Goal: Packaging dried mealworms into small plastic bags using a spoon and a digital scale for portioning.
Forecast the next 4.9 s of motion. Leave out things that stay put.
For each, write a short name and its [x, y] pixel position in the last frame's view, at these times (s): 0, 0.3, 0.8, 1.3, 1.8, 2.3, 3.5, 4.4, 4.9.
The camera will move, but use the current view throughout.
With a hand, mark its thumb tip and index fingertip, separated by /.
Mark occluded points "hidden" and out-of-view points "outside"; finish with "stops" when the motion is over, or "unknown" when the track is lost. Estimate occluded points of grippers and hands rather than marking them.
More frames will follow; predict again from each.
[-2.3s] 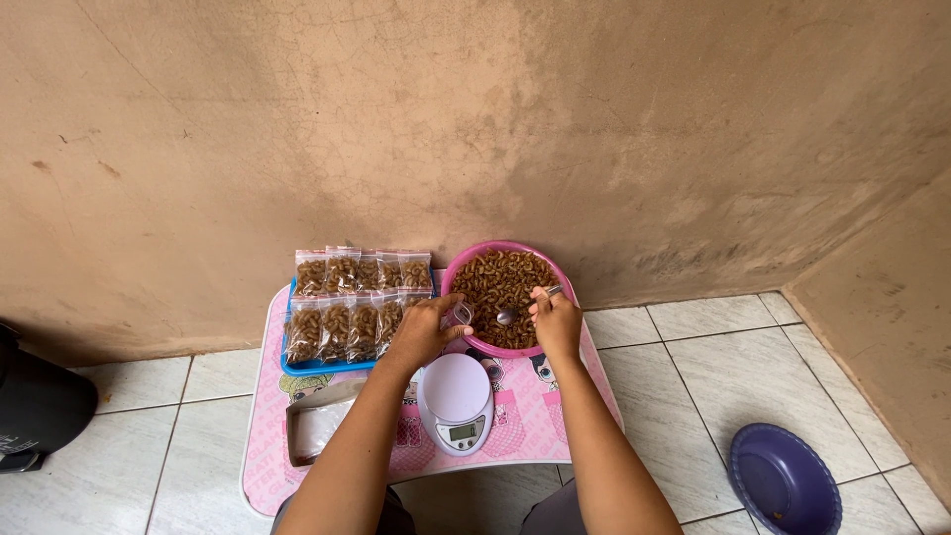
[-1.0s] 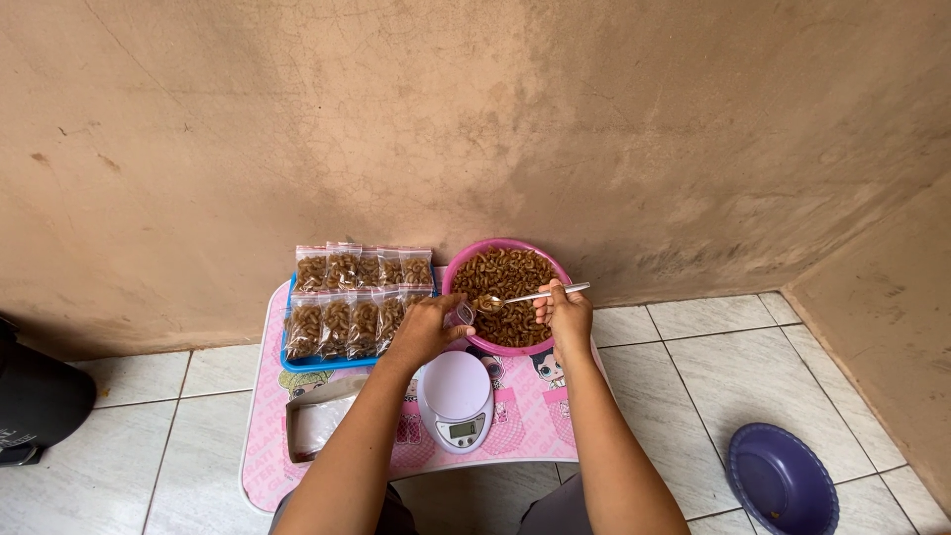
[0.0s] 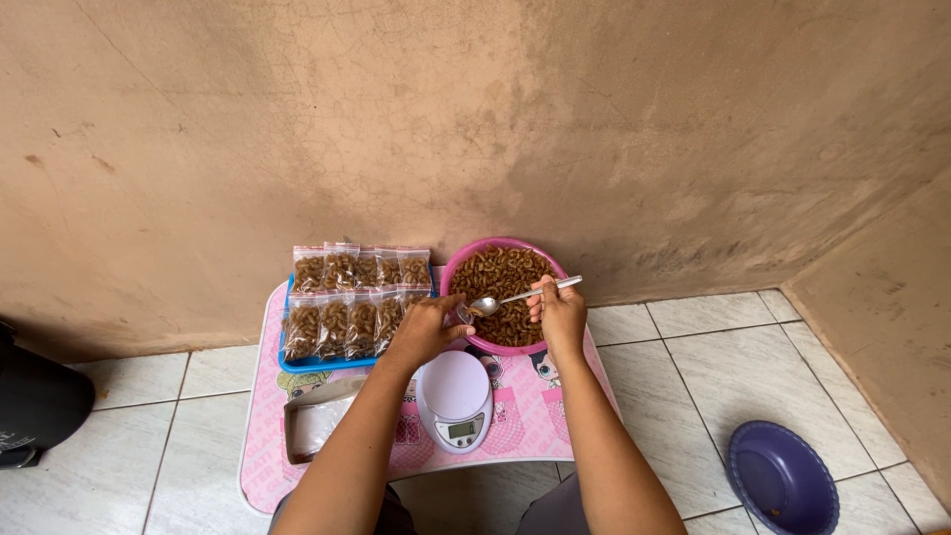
small clear zip bag: [461, 315] [461, 316] [445, 296] [449, 302] [460, 315] stops
left hand: [473, 331]/[463, 301] [473, 331]/[463, 301] [460, 299]/[445, 278] [467, 308]/[452, 285] [474, 330]/[463, 303] [474, 331]/[464, 301] [469, 323]/[459, 299] [472, 331]/[462, 301] [472, 332]/[462, 301]
right hand: [548, 277]/[533, 287] [547, 276]/[532, 286] [532, 296]/[519, 302] [548, 288]/[534, 294] [549, 279]/[533, 287] [547, 278]/[532, 287] [528, 297]/[516, 304] [554, 279]/[539, 286] [547, 278]/[532, 287]

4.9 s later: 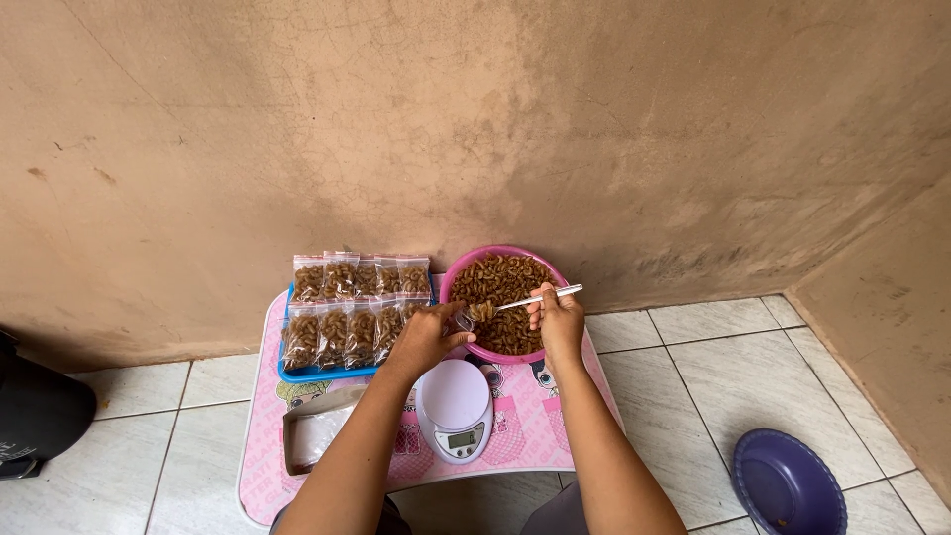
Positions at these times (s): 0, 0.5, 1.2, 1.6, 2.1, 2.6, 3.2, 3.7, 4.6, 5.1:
small clear zip bag: [459, 322] [459, 323] [460, 322] [460, 322] [460, 323] [460, 324] [460, 324] [461, 325] [445, 312] [440, 313]
left hand: [472, 340]/[462, 308] [471, 341]/[462, 309] [472, 340]/[463, 308] [472, 341]/[462, 309] [471, 339]/[460, 308] [471, 341]/[461, 309] [469, 342]/[462, 310] [472, 342]/[462, 311] [458, 319]/[450, 296] [452, 323]/[442, 297]
right hand: [547, 285]/[532, 294] [547, 283]/[533, 293] [545, 282]/[530, 292] [552, 285]/[539, 291] [533, 303]/[521, 310] [554, 291]/[539, 297] [544, 286]/[530, 295] [544, 284]/[531, 293] [536, 293]/[528, 302] [538, 297]/[524, 305]

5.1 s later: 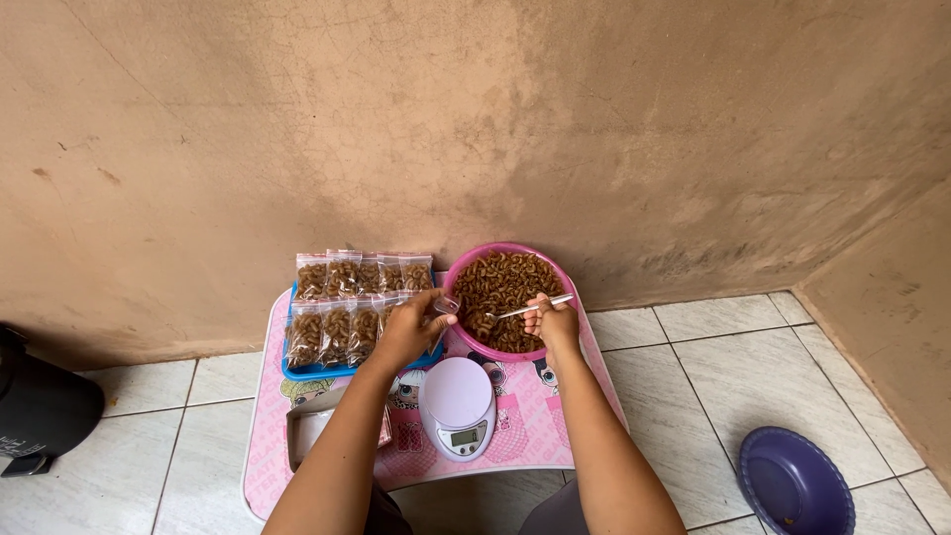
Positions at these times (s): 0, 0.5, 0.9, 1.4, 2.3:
metal spoon: [525, 309] [539, 297] [528, 300] [530, 297] [500, 307]
small clear zip bag: [443, 311] [469, 323] [468, 323] [467, 321] [454, 317]
left hand: [455, 321]/[445, 295] [481, 335]/[473, 304] [480, 335]/[471, 306] [479, 335]/[471, 306] [467, 323]/[459, 297]
right hand: [542, 295]/[527, 302] [562, 281]/[548, 288] [548, 281]/[534, 291] [551, 279]/[537, 289] [489, 299]/[482, 305]

